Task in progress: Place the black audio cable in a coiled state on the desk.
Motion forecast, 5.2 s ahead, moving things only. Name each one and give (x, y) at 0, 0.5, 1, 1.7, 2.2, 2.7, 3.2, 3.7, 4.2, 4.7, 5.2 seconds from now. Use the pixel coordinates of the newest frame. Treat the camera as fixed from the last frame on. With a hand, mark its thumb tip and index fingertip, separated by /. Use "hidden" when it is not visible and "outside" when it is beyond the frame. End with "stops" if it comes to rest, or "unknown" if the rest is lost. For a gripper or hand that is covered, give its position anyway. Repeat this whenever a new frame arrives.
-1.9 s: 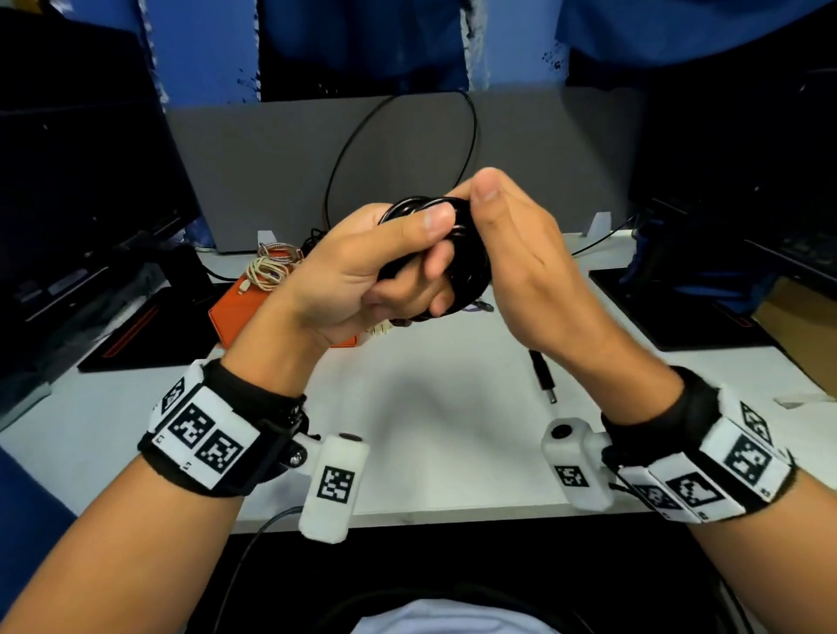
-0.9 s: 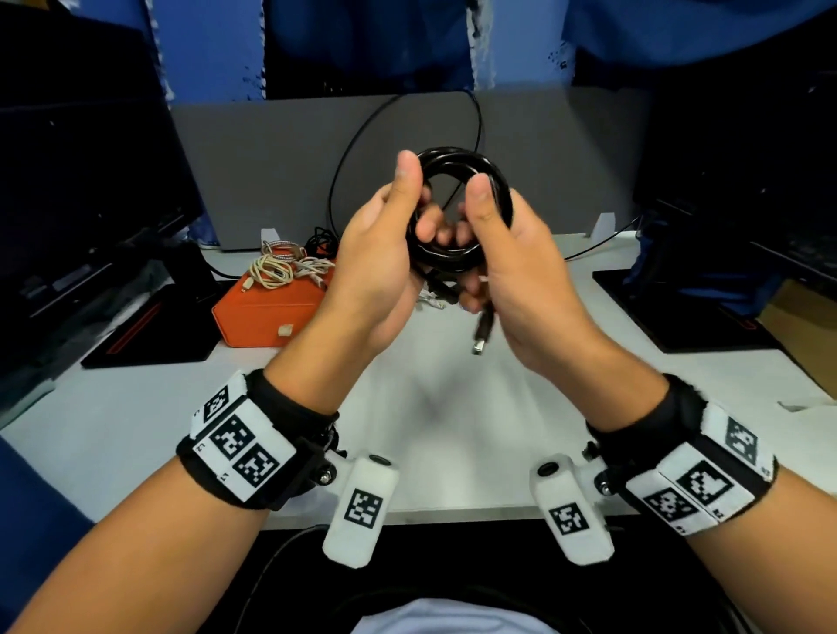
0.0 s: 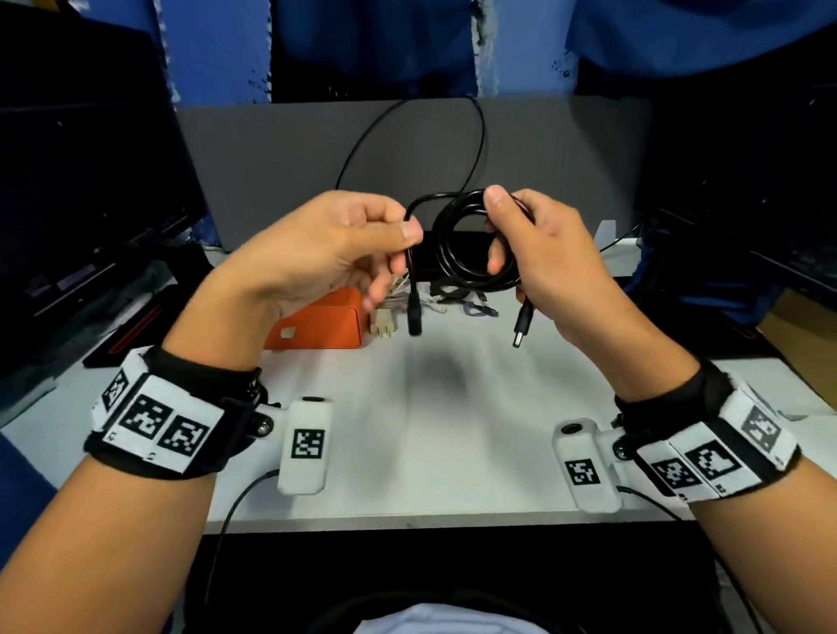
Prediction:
coiled black audio cable: (476, 239) (473, 241) (459, 247) (472, 221) (464, 219) (469, 215) (472, 225) (464, 221) (425, 210) (455, 215) (460, 234)
left hand: (419, 231)/(410, 251) (429, 179)/(426, 187) (447, 244)/(446, 202) (456, 193)/(453, 226) (446, 195)/(436, 228) (449, 187)/(446, 225) (452, 193)/(451, 217) (447, 206)/(428, 220) (405, 179)/(392, 222) (431, 212)/(447, 248) (439, 228)/(412, 274)
right hand: (492, 188)/(488, 232) (464, 205)/(473, 238) (474, 191)/(467, 239) (496, 175)/(459, 206) (514, 256)/(498, 239) (501, 207)/(493, 195) (503, 193)/(475, 199) (448, 265)/(456, 249) (489, 242)/(456, 223) (488, 214)/(477, 268) (502, 221)/(453, 252)

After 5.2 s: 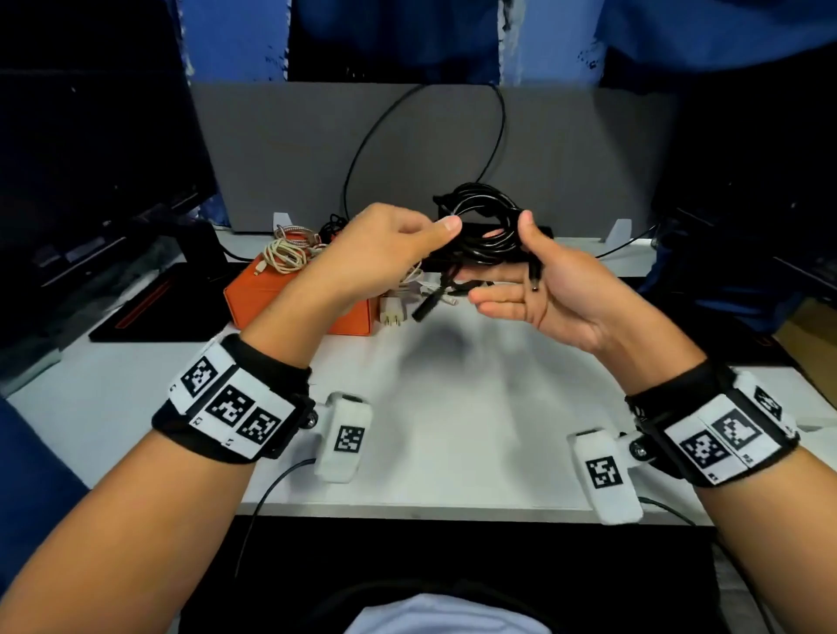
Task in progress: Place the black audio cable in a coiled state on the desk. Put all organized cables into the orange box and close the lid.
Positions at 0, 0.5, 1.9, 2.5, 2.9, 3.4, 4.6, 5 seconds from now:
coiled black audio cable: (481, 226) (535, 284) (498, 291) stops
orange drawer box: (283, 297) (283, 297) (305, 295) (267, 345) (293, 351) (294, 353) (295, 357) (285, 363)
white charger with coiled cable: (391, 309) (391, 309) (391, 309) (391, 309) (400, 310) (408, 311) (285, 344) (256, 322)
left hand: (459, 219)/(427, 266) (372, 271)/(356, 294) (262, 293)/(248, 302) (260, 294)/(246, 312) (267, 291)/(252, 307) (264, 294)/(249, 311) stops
right hand: (522, 215)/(469, 245) (550, 260)/(553, 280) (315, 346)/(317, 326) (323, 374)/(316, 371) (342, 287)/(359, 299) (399, 338)/(415, 292) (283, 364)/(291, 343) (269, 328)/(267, 322)

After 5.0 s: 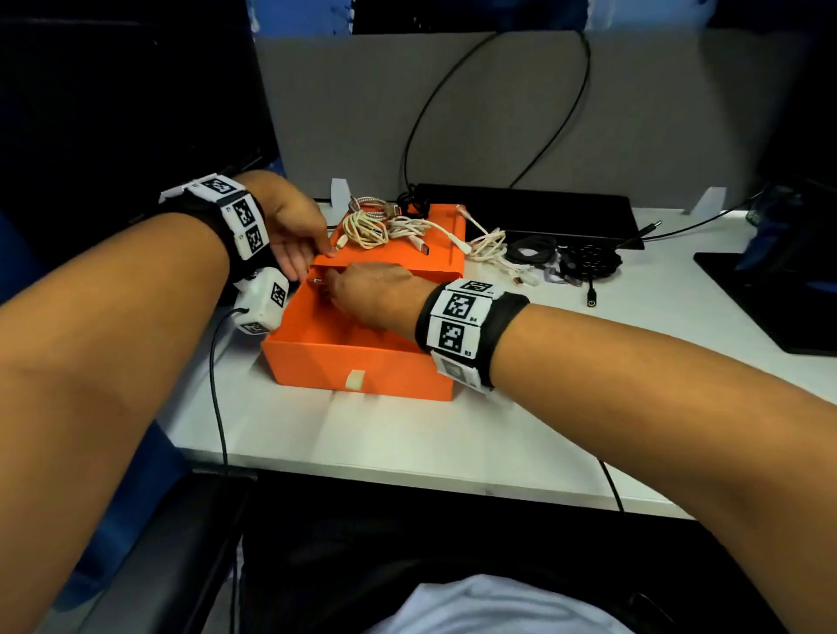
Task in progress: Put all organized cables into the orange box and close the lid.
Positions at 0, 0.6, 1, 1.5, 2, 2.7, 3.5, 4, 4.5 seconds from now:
coiled black audio cable: (588, 261) (573, 266) (617, 262) (433, 239) (384, 306) (403, 289) stops
orange drawer box: (369, 324) (362, 318) (375, 314) (369, 321) (370, 320) (375, 313) (374, 317) (379, 315) (386, 312)
white charger with coiled cable: (327, 282) (353, 298) stops
right hand: (340, 289)/(335, 284) (573, 301)/(581, 267) (630, 280)/(637, 274) (429, 262)/(420, 246) (357, 316)/(382, 298) (416, 238)/(413, 228) (430, 300)/(418, 290) (401, 310)/(404, 297) (428, 309)/(422, 299)

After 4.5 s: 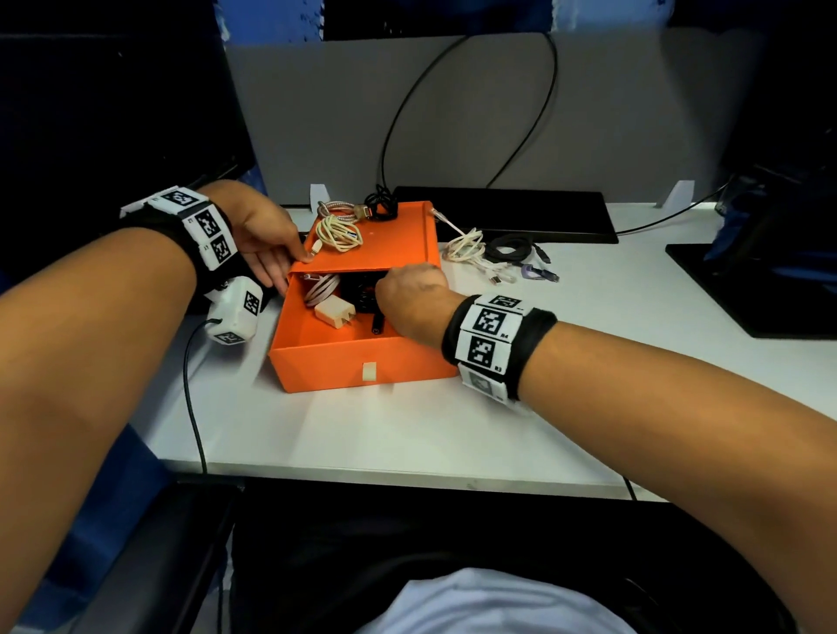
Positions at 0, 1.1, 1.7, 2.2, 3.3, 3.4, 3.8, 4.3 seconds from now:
dark gray cable with purple tie: (511, 251) (537, 260) (382, 236) (305, 333) (319, 335) stops
thick white coiled cable: (464, 246) (464, 246) (464, 246) (464, 246) (473, 235) (474, 215) (382, 198) (326, 314)
right hand: (406, 310)/(401, 300) (547, 274)/(555, 270) (409, 247)/(409, 235) (315, 335)/(300, 322) (482, 239)/(490, 242) (483, 214)/(494, 222) (402, 192)/(420, 199) (347, 330)/(365, 327)

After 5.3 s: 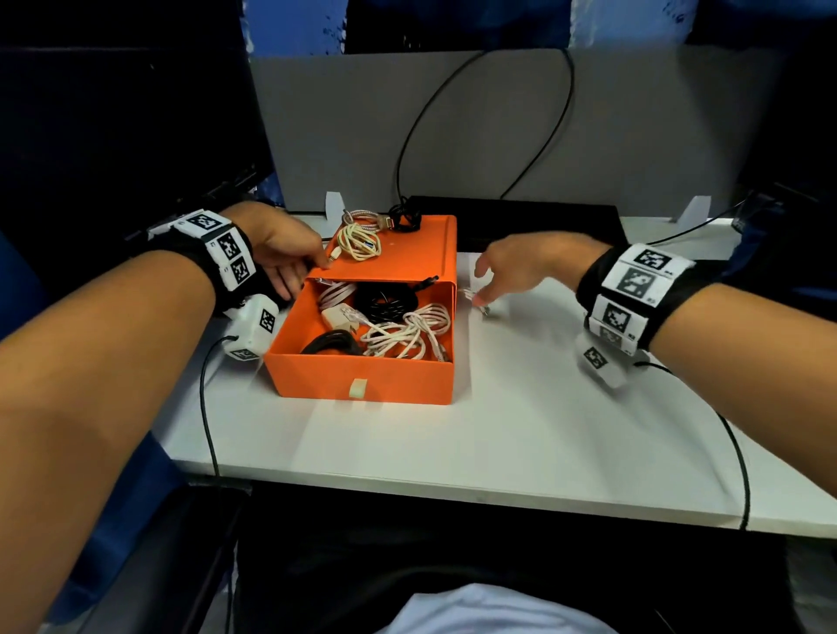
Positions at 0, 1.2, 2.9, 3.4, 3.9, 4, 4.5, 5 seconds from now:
orange drawer box: (369, 324) (372, 326) (384, 326) stops
small white coiled cable: (476, 299) (402, 321) hidden hidden hidden hidden hidden hidden
cream coiled cable: (358, 241) (358, 241) (318, 330) stops
small black coiled cable: (404, 217) (404, 217) (404, 217) (413, 223) (418, 226) (428, 234) (370, 312) (372, 314)
left hand: (326, 266)/(320, 293) (327, 264)/(320, 294) (326, 273)/(331, 291) (336, 273)/(340, 291) (335, 268)/(342, 283) (337, 270)/(343, 285) (330, 273)/(339, 288) (337, 267)/(343, 281)
right hand: (474, 301)/(485, 277) (417, 315)/(428, 321) (344, 312)/(334, 318) (339, 251)/(332, 269) (418, 246)/(425, 227) (428, 249)/(436, 236) (388, 312)/(363, 312) (384, 317)/(361, 329)

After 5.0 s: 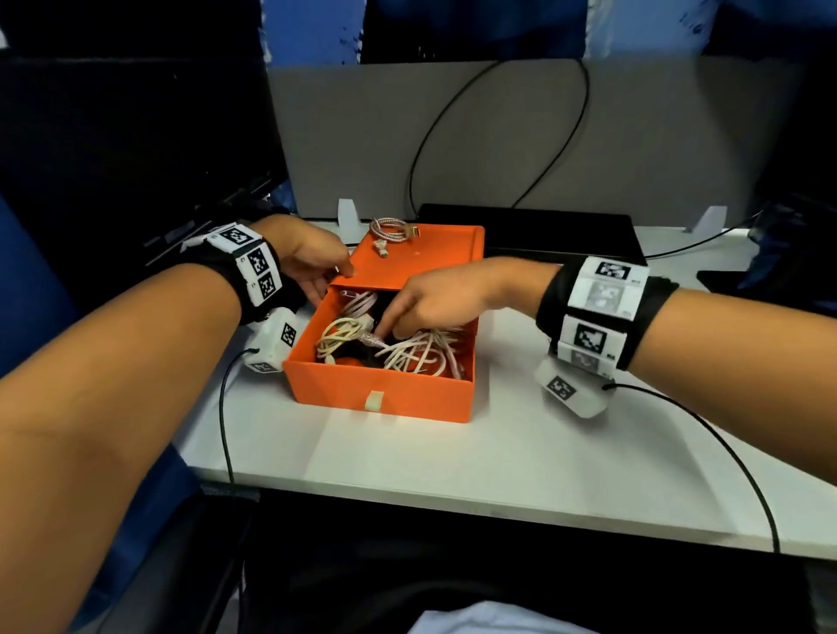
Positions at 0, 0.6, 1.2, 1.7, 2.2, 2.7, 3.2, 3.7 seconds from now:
orange drawer box: (392, 337) (398, 338) (393, 337) (393, 338) (393, 337) (395, 333) (407, 297) (410, 288)
pink braided coiled cable: (391, 231) (387, 233) (419, 256) (344, 319) (364, 311) (385, 303) stops
left hand: (350, 275)/(355, 289) (352, 275)/(357, 291) (346, 278)/(350, 291) (345, 284)/(345, 303) (348, 280)/(354, 294) (347, 278)/(351, 293) (354, 278)/(355, 292) (388, 282)/(374, 280)
right hand: (398, 326)/(375, 338) (391, 264)/(394, 232) (426, 271)/(437, 265) (375, 323)/(361, 323) (380, 388)/(348, 348) (393, 381)/(416, 309) (403, 331)/(433, 336) (447, 339)/(481, 267)

